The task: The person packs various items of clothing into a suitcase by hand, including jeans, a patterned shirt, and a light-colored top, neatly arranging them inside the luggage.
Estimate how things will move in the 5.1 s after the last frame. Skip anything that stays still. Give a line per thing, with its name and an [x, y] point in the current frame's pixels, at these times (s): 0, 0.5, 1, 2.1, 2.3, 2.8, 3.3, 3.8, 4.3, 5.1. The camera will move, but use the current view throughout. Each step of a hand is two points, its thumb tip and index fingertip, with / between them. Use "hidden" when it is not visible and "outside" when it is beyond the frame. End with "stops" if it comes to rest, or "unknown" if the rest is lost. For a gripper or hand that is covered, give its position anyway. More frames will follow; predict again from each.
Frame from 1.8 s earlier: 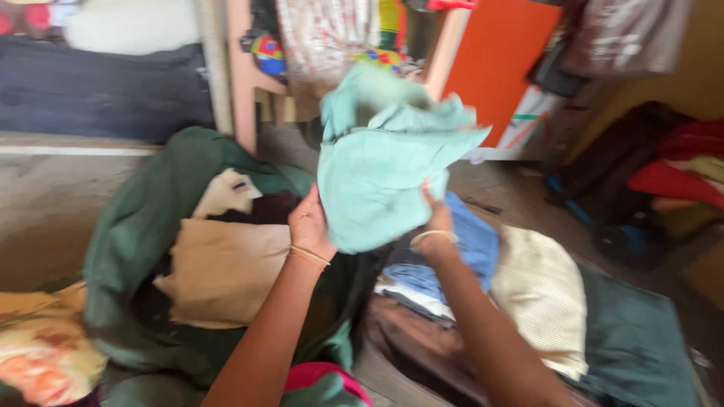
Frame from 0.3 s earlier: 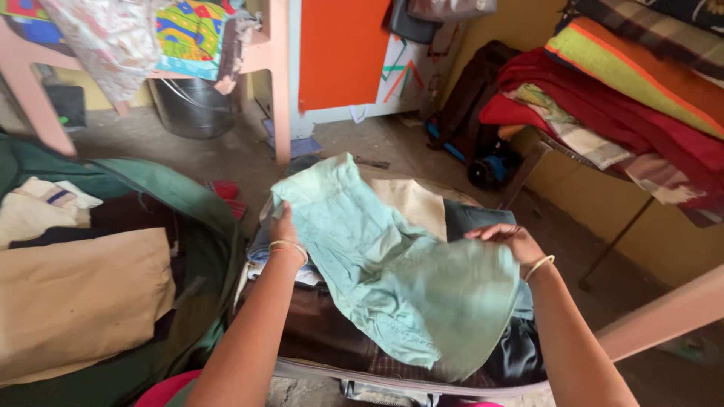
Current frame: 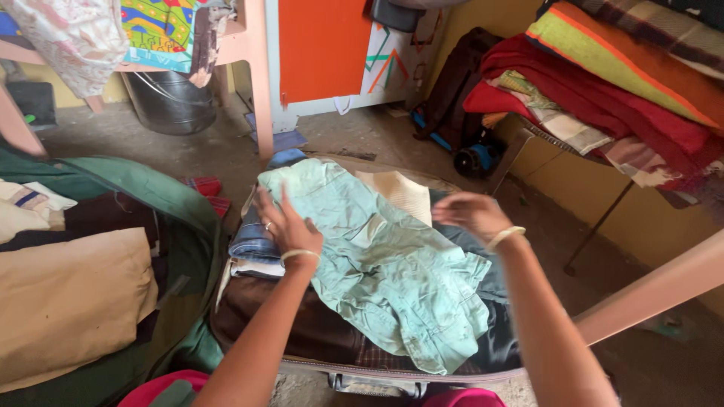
mint green button-up shirt: [379, 260] [371, 266] [379, 265] [391, 256] [392, 250] [413, 192] [470, 121] [423, 250] [398, 264] [395, 293]
left hand: [312, 222]/[287, 191] [342, 235]/[341, 204] [354, 188]/[361, 190] [316, 171]/[318, 155] [300, 153]/[298, 142] [302, 55]/[297, 26] outside [288, 172]/[305, 168] [305, 207]/[289, 204] [336, 179]/[338, 180]
right hand: [452, 213]/[443, 207] [380, 206]/[373, 194] [366, 205]/[376, 186] [455, 155]/[454, 154] [446, 149]/[446, 149] [555, 121]/[562, 107] outside [522, 196]/[497, 190] [480, 210]/[484, 208] [476, 210]/[455, 209]

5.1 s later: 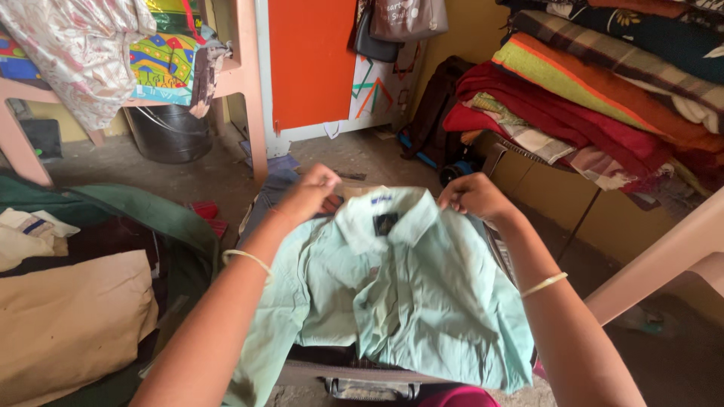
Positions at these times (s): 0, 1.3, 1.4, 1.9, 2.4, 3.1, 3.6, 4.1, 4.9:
mint green button-up shirt: [390, 288] [392, 255] [393, 270] [404, 272] [408, 246] [406, 160] [425, 199] [460, 152] [442, 200]
left hand: [332, 184]/[334, 185] [351, 168]/[346, 179] [360, 180]/[345, 190] [389, 165]/[386, 169] [382, 143]/[379, 138] [342, 162]/[343, 110] [431, 210]/[397, 204] [262, 189]/[257, 181] [220, 208]/[215, 214]
right hand: [463, 208]/[443, 208] [456, 166]/[442, 157] [452, 179]/[436, 167] [396, 160]/[403, 155] [425, 141]/[429, 101] outside [435, 57]/[436, 41] [622, 5]/outside [557, 115]/[553, 115]

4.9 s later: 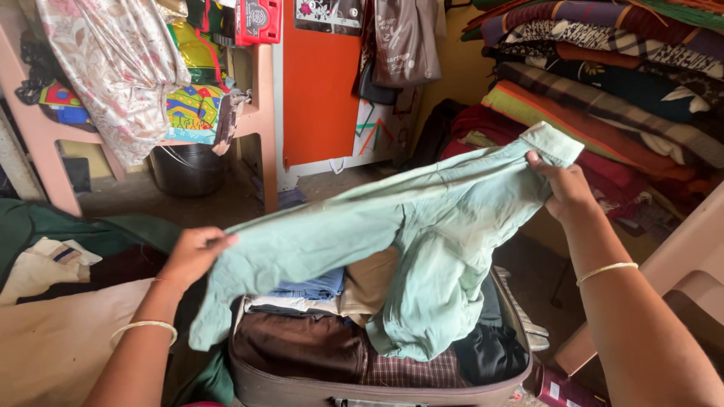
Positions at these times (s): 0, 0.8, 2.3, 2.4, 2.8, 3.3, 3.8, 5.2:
mint green button-up shirt: [436, 232] [413, 291] [498, 161] [506, 159] [558, 156] [567, 176] [364, 267] [379, 247]
left hand: [234, 241]/[229, 247] [361, 202]/[372, 183] [426, 295]/[400, 247] [433, 300]/[404, 235] [459, 261]/[455, 236] [417, 249]/[414, 228] [246, 220]/[246, 214] [263, 297]/[265, 295]
right hand: [531, 156]/[528, 156] [404, 180]/[373, 196] outside unknown

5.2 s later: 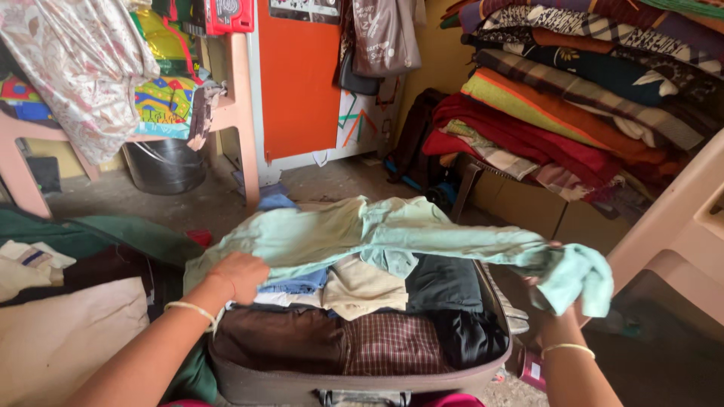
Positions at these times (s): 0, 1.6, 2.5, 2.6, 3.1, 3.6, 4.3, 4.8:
mint green button-up shirt: [362, 235] [336, 265] [334, 280] [331, 283] [313, 296] [324, 277] [307, 285] [326, 285]
left hand: [246, 289]/[248, 287] [267, 248]/[306, 247] [262, 240]/[308, 236] [261, 243]/[306, 240] [257, 243]/[299, 240] [244, 248]/[285, 239] [257, 243]/[304, 234] [253, 240]/[303, 235]
right hand: [594, 242]/[575, 226] [464, 201]/[472, 190] [370, 319]/[363, 310] [368, 313]/[353, 304] [322, 269]/[327, 270] [268, 277]/[258, 264] [337, 264]/[334, 242] [436, 275]/[440, 239]

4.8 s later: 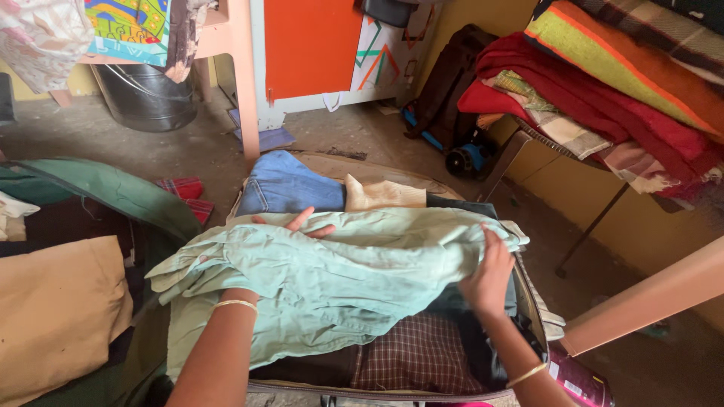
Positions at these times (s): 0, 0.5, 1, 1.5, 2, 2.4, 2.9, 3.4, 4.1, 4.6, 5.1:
mint green button-up shirt: [339, 271] [341, 273] [342, 276] [343, 277] [350, 265] [343, 282] [343, 281] [347, 281] [382, 255] [363, 269] [369, 270]
left hand: [252, 211]/[313, 208] [249, 211]/[306, 205] [260, 211]/[315, 208] [259, 211]/[315, 209] [274, 228]/[314, 217] [260, 213]/[316, 213] [251, 212]/[314, 211] [264, 214]/[318, 211] [259, 195]/[317, 194] [290, 207]/[331, 209] [228, 148]/[243, 166]
right hand: [473, 267]/[484, 226] [487, 228]/[465, 218] [497, 259]/[482, 251] [469, 247]/[469, 243] [306, 298]/[304, 279] [393, 280]/[384, 248] [446, 233]/[457, 212] [452, 225]/[460, 221] [501, 179]/[517, 183] [375, 265]/[377, 231] [424, 252]/[431, 235]

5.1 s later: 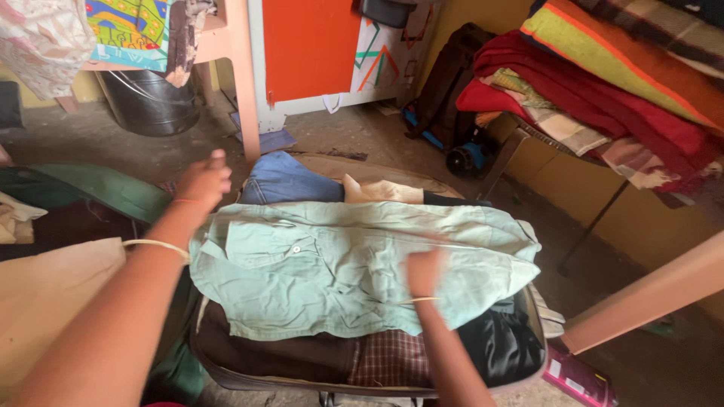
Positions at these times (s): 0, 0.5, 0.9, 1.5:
mint green button-up shirt: [362, 269] [358, 262] [318, 261] [390, 248]
left hand: [221, 149]/[237, 166] [410, 232]/[428, 251] [335, 208]/[367, 215] [407, 212]/[410, 206]
right hand: [416, 250]/[423, 234] [521, 252]/[526, 252] [425, 294]/[407, 267] [493, 205]/[492, 204]

